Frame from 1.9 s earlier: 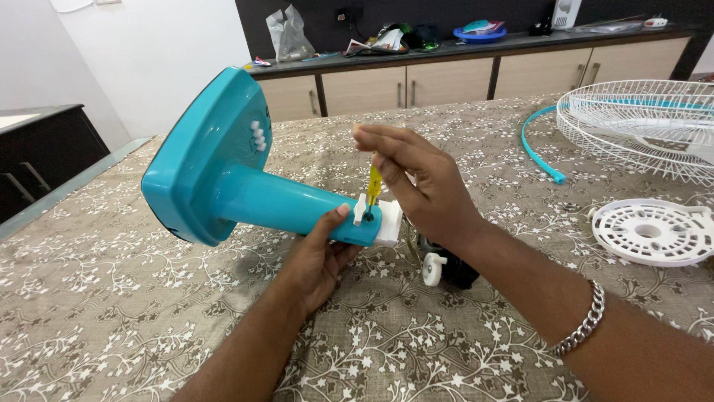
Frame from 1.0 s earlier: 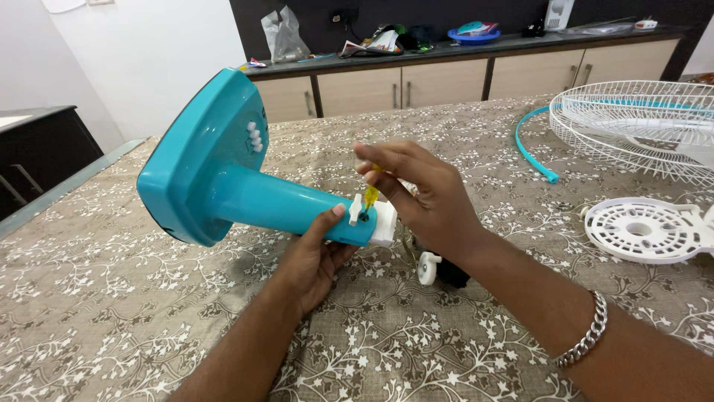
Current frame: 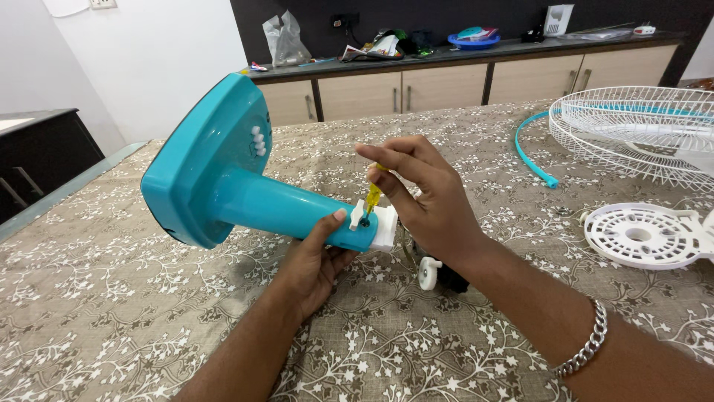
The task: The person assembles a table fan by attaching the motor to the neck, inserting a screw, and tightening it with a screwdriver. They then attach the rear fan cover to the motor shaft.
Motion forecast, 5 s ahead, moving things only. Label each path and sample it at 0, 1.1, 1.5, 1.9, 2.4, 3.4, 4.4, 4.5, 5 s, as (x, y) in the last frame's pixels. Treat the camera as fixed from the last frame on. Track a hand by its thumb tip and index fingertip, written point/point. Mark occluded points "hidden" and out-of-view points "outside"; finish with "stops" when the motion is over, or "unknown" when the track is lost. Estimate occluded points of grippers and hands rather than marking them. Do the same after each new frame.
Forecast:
right hand: (374, 178)/(361, 153) (376, 190)/(363, 161) (375, 197)/(361, 152) (370, 202)/(373, 166) (371, 189)/(370, 163) (371, 193)/(368, 152) (378, 187)/(376, 164) (374, 190)/(376, 164) (376, 182)/(372, 159)

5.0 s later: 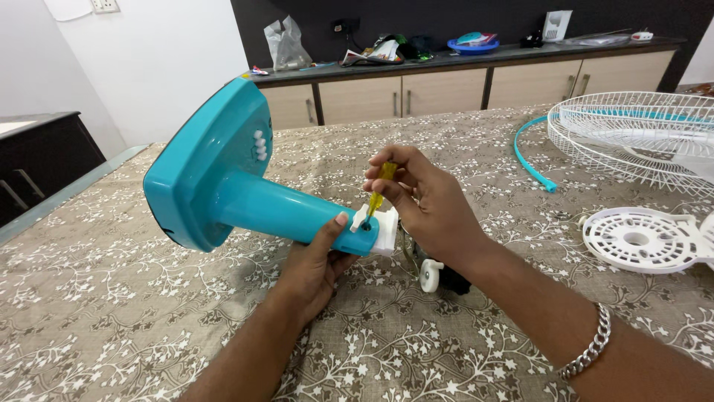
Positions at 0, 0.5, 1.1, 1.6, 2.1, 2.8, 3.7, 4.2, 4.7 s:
right hand: (377, 187)/(373, 165) (377, 193)/(368, 156) (373, 194)/(380, 163) (380, 194)/(374, 168) (387, 188)/(372, 156) (373, 191)/(356, 149) (384, 196)/(362, 151) (367, 197)/(373, 167) (376, 188)/(355, 161)

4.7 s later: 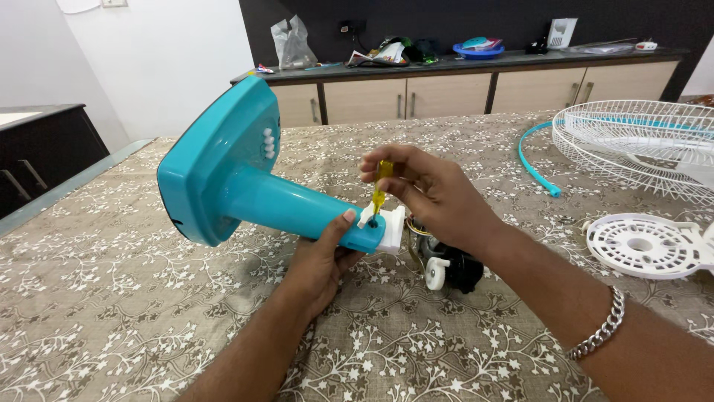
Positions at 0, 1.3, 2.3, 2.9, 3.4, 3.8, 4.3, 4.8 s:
right hand: (388, 186)/(368, 158) (378, 184)/(377, 157) (379, 179)/(365, 141) (379, 190)/(388, 156) (385, 175)/(359, 147) (383, 176)/(373, 157) (379, 176)/(372, 146) (385, 189)/(384, 163)

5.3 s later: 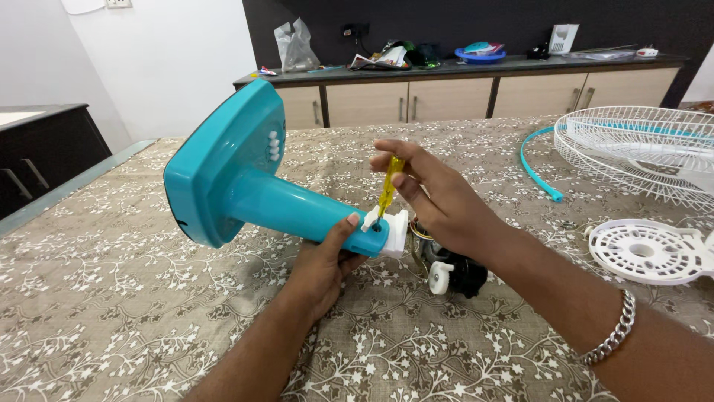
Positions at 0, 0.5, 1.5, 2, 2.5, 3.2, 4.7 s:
teal fan base with neck: (247, 191) (248, 192) (246, 193) (247, 196) (242, 190) (229, 195) (200, 191)
yellow screwdriver: (389, 188) (390, 189) (391, 190) (399, 184) (505, 200) hidden hidden
fan motor: (452, 266) (452, 266) (452, 266) (452, 266) (452, 266) (469, 248) (479, 202)
left hand: (351, 219)/(352, 219) (352, 218)/(351, 220) (349, 216)/(348, 217) (349, 217)/(348, 218) (349, 222)/(346, 218) (350, 224)/(349, 217) (317, 188)/(321, 195)
right hand: (390, 181)/(376, 147) (387, 182)/(391, 157) (379, 194)/(394, 166) (387, 172)/(409, 155) (488, 206)/(500, 185) (458, 200)/(453, 220) (447, 166)/(442, 163)

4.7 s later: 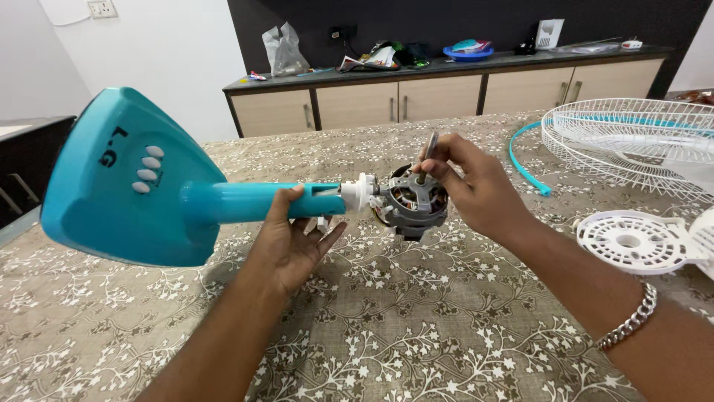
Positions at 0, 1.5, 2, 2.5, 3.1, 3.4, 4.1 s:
teal fan base with neck: (184, 198) (195, 212) (213, 209) (227, 205) (231, 204) stops
fan motor: (415, 201) (410, 215) (412, 223) (417, 231) (406, 236) (406, 235) (411, 232)
left hand: (303, 190)/(308, 197) (337, 226)/(335, 225) (345, 248)/(331, 241) (325, 242)/(336, 228) (347, 240)/(348, 206) (348, 236)/(322, 204) (316, 232)/(327, 195)

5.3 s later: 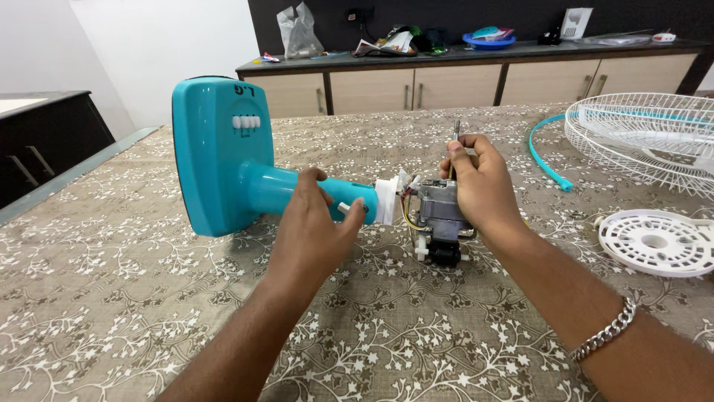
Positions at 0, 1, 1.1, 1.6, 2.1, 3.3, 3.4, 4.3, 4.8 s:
teal fan base with neck: (252, 181) (254, 182) (254, 181) (249, 182) (213, 191) (201, 183) (201, 183) (192, 198) (199, 196)
fan motor: (442, 216) (443, 217) (443, 216) (443, 216) (434, 192) (414, 198) stops
left hand: (353, 212)/(321, 180) (338, 217)/(342, 183) (342, 208)/(324, 185) (318, 185)/(321, 205) (311, 186)/(324, 195) (367, 205)/(335, 163) (401, 229)/(372, 156) (423, 247)/(397, 172) (429, 245)/(403, 172)
right hand: (453, 143)/(448, 152) (453, 145)/(448, 154) (452, 145)/(447, 153) (450, 147)/(439, 157) (449, 149)/(442, 139) (422, 181)/(420, 167) (422, 182)/(421, 167) (512, 182)/(519, 176) (648, 246)/(646, 205)

